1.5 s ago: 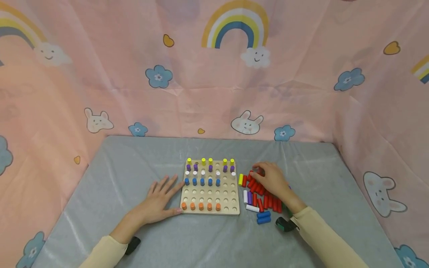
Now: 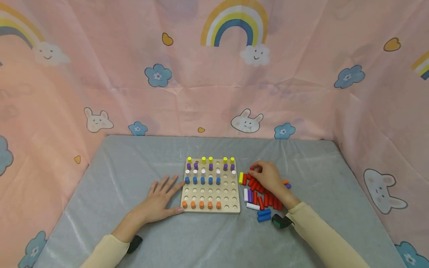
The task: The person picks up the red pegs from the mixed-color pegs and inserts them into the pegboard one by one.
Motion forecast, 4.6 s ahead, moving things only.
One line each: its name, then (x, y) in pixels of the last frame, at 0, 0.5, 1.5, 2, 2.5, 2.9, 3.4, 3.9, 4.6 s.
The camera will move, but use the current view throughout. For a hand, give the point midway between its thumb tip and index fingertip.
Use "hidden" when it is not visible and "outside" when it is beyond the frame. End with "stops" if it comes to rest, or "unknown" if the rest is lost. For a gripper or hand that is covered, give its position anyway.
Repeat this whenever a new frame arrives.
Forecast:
red peg: (250, 175) (250, 175) (252, 173) (253, 169) (250, 167) (248, 167) (241, 168) (233, 171) (225, 174)
right hand: (256, 170) (255, 170) (256, 167) (257, 164) (254, 164) (251, 163) (245, 165) (237, 169) (228, 173)

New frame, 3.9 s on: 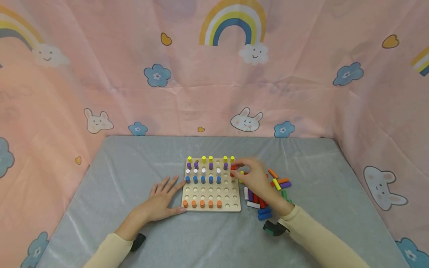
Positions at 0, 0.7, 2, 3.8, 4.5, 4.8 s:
red peg: (233, 170) (225, 173) (206, 180) (192, 183) (189, 183) (189, 184)
right hand: (237, 168) (229, 172) (210, 179) (196, 183) (193, 184) (192, 184)

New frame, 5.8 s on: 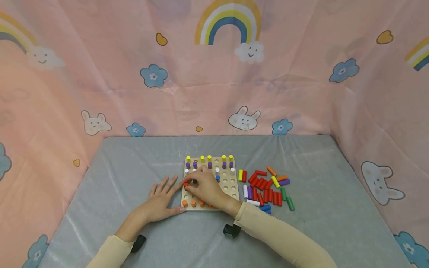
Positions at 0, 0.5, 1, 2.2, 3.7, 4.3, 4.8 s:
right hand: (190, 184) (190, 184) (191, 183) (210, 176) (243, 167) (249, 167) (250, 170)

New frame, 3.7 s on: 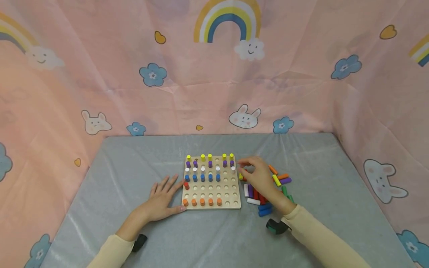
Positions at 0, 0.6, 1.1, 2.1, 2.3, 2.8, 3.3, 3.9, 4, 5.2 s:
red peg: (245, 177) (245, 177) (245, 177) (245, 175) (245, 175) (244, 174) (245, 174) (245, 173) (246, 172) (243, 167)

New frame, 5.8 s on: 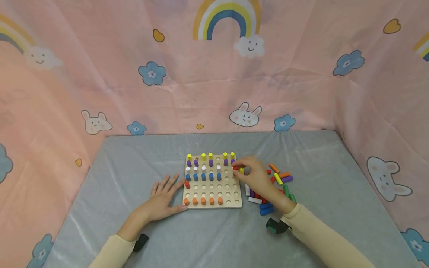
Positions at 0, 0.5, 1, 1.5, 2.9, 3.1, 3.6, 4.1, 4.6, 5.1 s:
red peg: (236, 169) (229, 172) (223, 173) (219, 175) (208, 180) (206, 181) (203, 181) (200, 182) stops
right hand: (238, 169) (233, 171) (226, 173) (222, 176) (212, 181) (211, 181) (207, 183) (204, 183) (202, 183) (201, 183)

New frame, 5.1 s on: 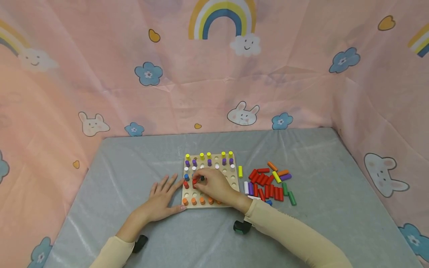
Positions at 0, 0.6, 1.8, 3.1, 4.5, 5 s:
right hand: (199, 182) (199, 183) (200, 181) (217, 174) (244, 166) (250, 163)

